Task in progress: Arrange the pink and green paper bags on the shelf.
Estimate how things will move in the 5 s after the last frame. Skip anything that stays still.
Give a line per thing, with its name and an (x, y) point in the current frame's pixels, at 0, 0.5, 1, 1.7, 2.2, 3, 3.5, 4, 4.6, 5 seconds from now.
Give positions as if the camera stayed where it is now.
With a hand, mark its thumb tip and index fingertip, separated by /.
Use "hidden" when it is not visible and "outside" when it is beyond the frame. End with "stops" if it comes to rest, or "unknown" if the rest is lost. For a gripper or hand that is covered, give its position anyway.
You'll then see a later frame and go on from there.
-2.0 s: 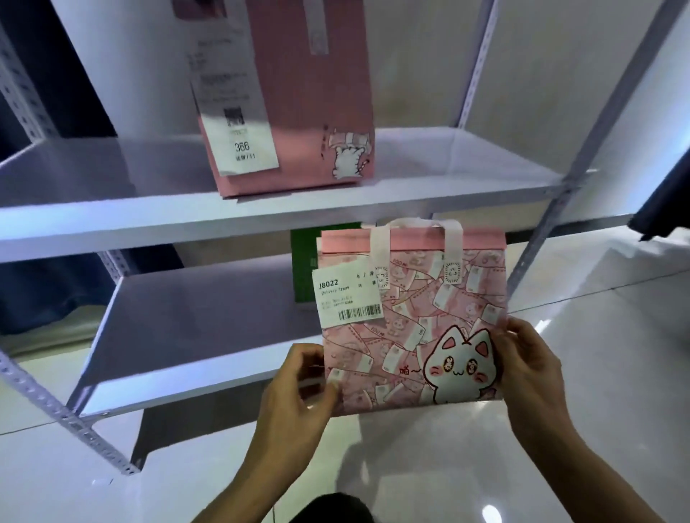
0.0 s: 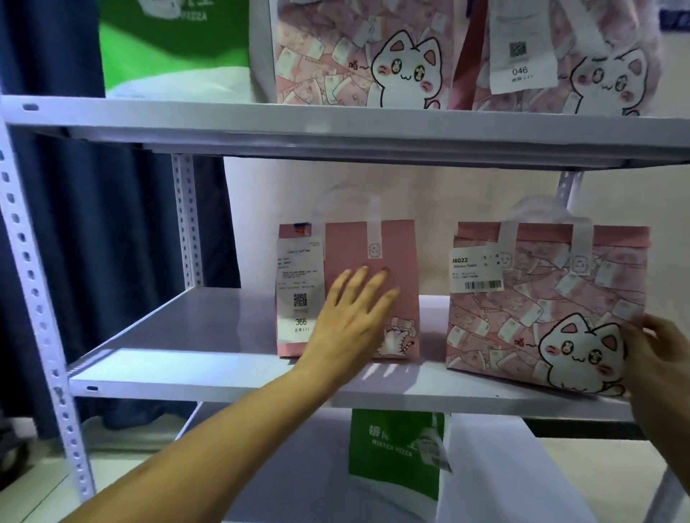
pink patterned cat bag: (547, 307) (512, 300) (467, 294) (383, 289) (385, 292) (389, 292) (381, 290) stops
plain pink bag with receipt: (348, 291) (347, 290) (316, 291) (224, 296) (231, 294) (235, 286) stops
green Mister Pizza bag: (396, 453) (396, 453) (396, 453) (396, 453) (396, 453) (396, 453) (396, 453) (396, 453) (400, 453) (443, 496)
left hand: (363, 316)/(374, 275) (283, 305)/(280, 295) (240, 301)/(243, 292) (139, 302)/(140, 297) (148, 296)/(147, 292) (211, 307)/(214, 285) (342, 458)/(352, 457) (342, 441)/(346, 422) (356, 450)/(363, 441) (386, 501)/(400, 494)
right hand: (634, 316)/(628, 316) (618, 327)/(608, 319) (532, 302)/(523, 298) (443, 295)/(435, 291) (452, 297)/(446, 291) (462, 302)/(459, 296) (486, 401)/(485, 391) (454, 452)/(453, 448) (437, 461)/(438, 449) (496, 522)/(488, 509)

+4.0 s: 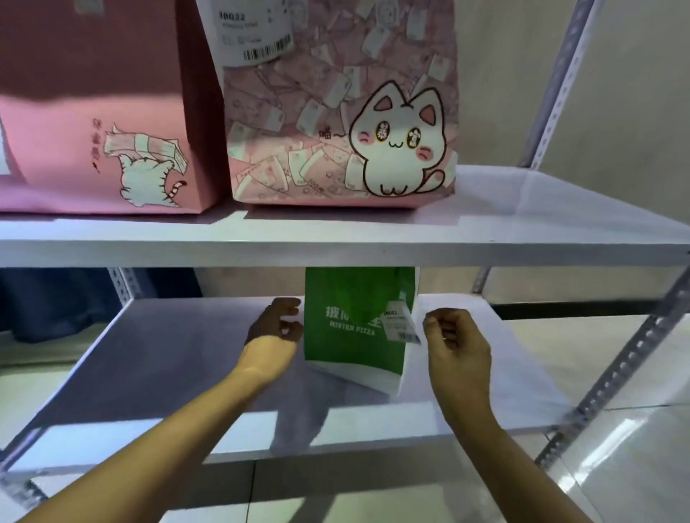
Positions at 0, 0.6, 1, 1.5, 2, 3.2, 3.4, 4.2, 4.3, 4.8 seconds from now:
green Mister Pizza bag: (359, 321) (363, 328) (411, 364) (584, 500) outside (622, 110) (608, 97) (568, 90) (572, 91) (579, 87)
left hand: (294, 323)/(298, 303) (313, 334)/(322, 325) (346, 379)/(362, 371) (482, 487)/(512, 491) outside (539, 106)/(546, 94) (545, 103)/(543, 94) (516, 195)/(509, 139) (524, 200)/(515, 143) (538, 189)/(528, 148)
right hand: (428, 321)/(427, 316) (405, 336)/(406, 325) (469, 387)/(461, 375) outside/(679, 506) outside outside (689, 173)/outside (655, 175)/(655, 155) (652, 178)/(655, 153) (643, 172)/(646, 144)

